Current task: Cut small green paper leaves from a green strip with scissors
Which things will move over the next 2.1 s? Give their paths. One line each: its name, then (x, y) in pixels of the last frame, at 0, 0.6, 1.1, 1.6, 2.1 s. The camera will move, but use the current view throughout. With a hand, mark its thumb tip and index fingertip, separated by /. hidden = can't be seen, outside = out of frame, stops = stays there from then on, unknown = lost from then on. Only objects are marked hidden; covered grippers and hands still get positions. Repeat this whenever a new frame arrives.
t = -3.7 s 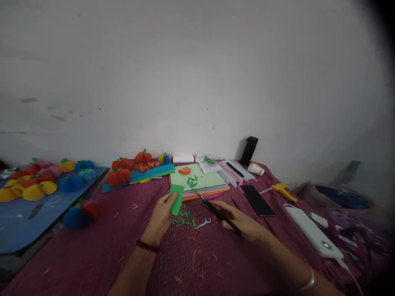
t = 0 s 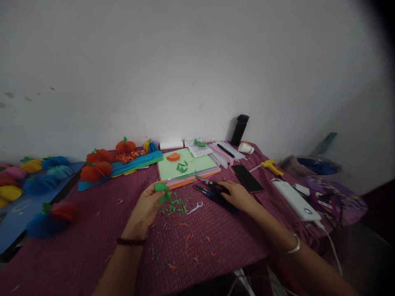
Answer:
green paper strip: (162, 192) (183, 201) (188, 200) (188, 201) (188, 207)
left hand: (169, 192)/(168, 183) (189, 202)/(190, 187) (185, 196)/(183, 197) (181, 197)/(180, 195) (179, 201)/(176, 201)
right hand: (223, 193)/(217, 184) (188, 204)/(189, 200) (191, 196)/(190, 195) (193, 195)/(188, 194) (198, 207)/(193, 208)

